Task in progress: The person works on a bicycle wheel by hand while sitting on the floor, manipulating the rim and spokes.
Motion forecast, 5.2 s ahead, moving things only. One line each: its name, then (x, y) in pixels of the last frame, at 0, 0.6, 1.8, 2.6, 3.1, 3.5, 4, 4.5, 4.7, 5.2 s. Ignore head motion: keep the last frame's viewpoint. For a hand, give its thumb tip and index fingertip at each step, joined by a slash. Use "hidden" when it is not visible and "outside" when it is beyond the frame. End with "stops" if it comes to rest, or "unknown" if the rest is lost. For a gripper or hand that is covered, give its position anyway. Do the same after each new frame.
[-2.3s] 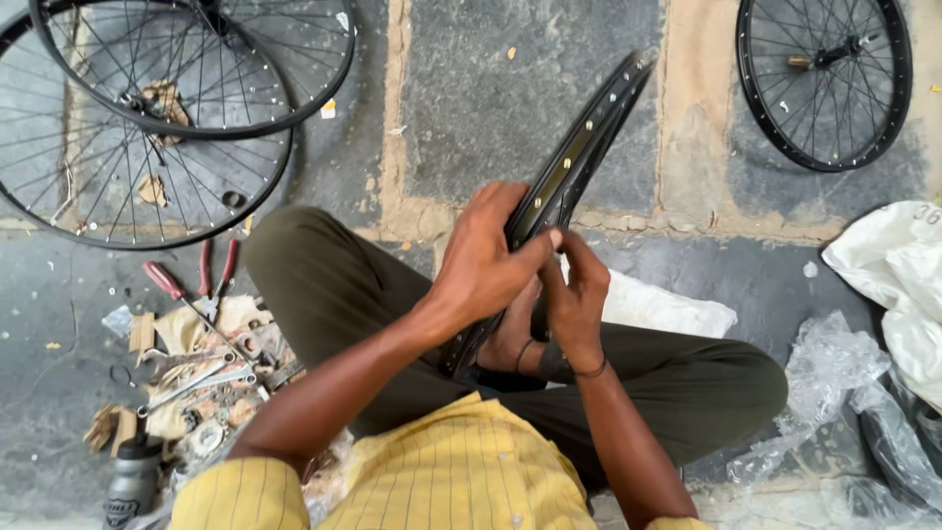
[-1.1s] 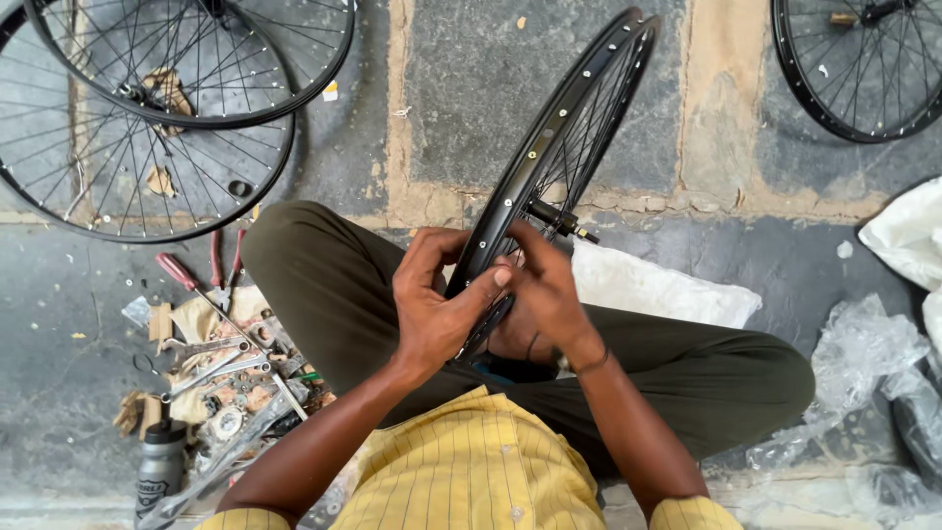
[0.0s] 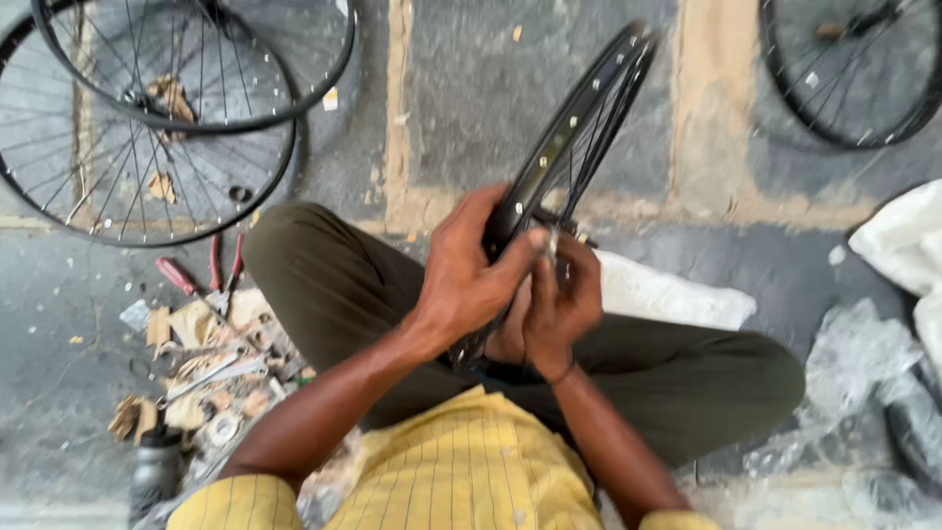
black spoked bicycle wheel: (553, 194) (573, 202) (577, 194) (581, 199) (574, 189) (576, 193) (577, 193) (580, 196) (586, 193) (583, 201)
left hand: (543, 251)/(513, 196) (534, 287)/(505, 246) (533, 269)/(522, 236) (553, 297)/(556, 253) (546, 281)/(520, 247) (544, 287)/(532, 236) (557, 241)/(540, 205) (547, 244)/(517, 201) (554, 242)/(524, 205) (551, 247)/(528, 197)
right hand: (547, 259)/(562, 240) (532, 262)/(544, 243) (516, 273)/(536, 264) (536, 257)/(572, 242) (536, 269)/(537, 229) (537, 268)/(558, 233) (538, 247)/(535, 232) (550, 248)/(538, 188) (548, 234)/(543, 187) (530, 245)/(551, 233)

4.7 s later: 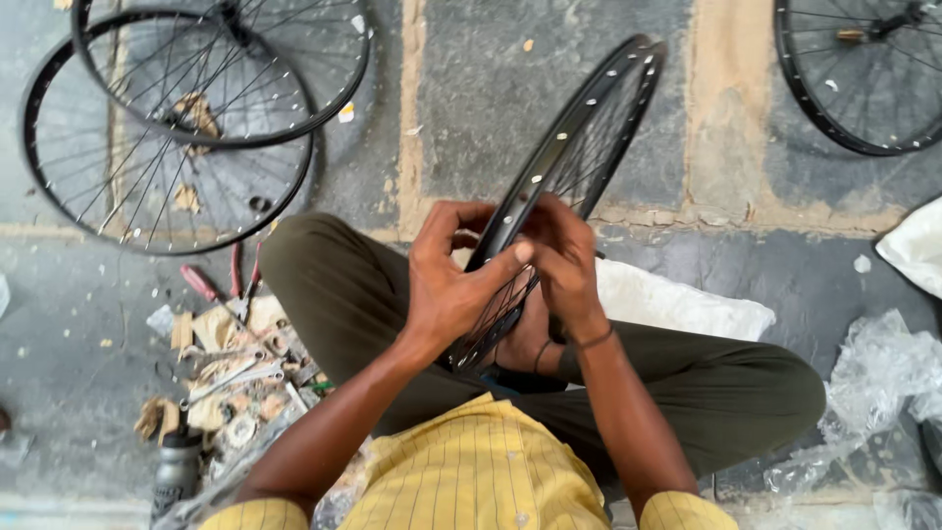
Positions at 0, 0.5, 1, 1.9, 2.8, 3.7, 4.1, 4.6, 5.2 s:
left hand: (525, 251)/(496, 219) (526, 256)/(502, 212) (537, 265)/(518, 203) (536, 261)/(512, 225) (532, 262)/(505, 218) (526, 284)/(503, 252) (529, 289)/(510, 249) (528, 282)/(508, 263) (526, 275)/(502, 239)
right hand: (524, 245)/(516, 201) (509, 257)/(527, 244) (514, 225)/(552, 213) (521, 232)/(540, 203) (522, 257)/(546, 228) (529, 264)/(509, 230) (519, 249)/(532, 222) (545, 256)/(547, 229) (506, 278)/(537, 266)

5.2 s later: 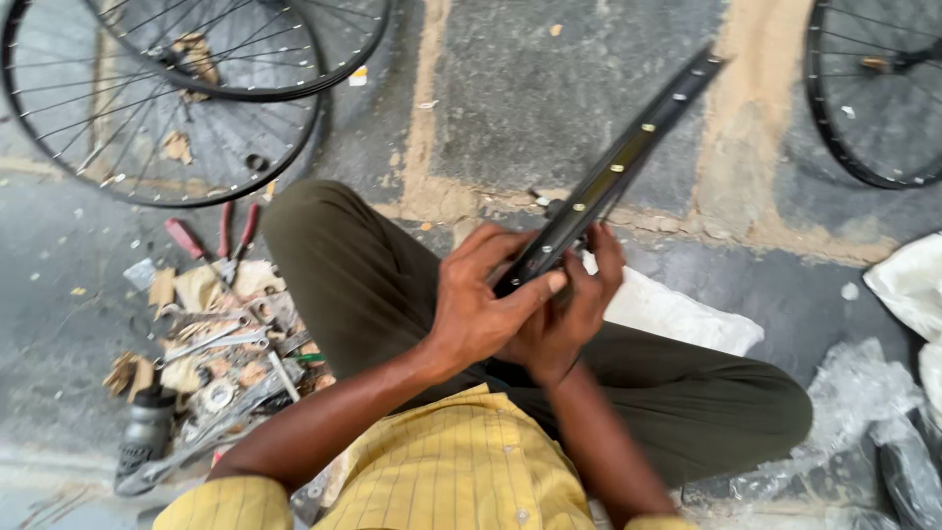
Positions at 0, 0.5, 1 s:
right hand: (532, 273)/(568, 264) (548, 261)/(536, 219) (532, 268)/(563, 233)

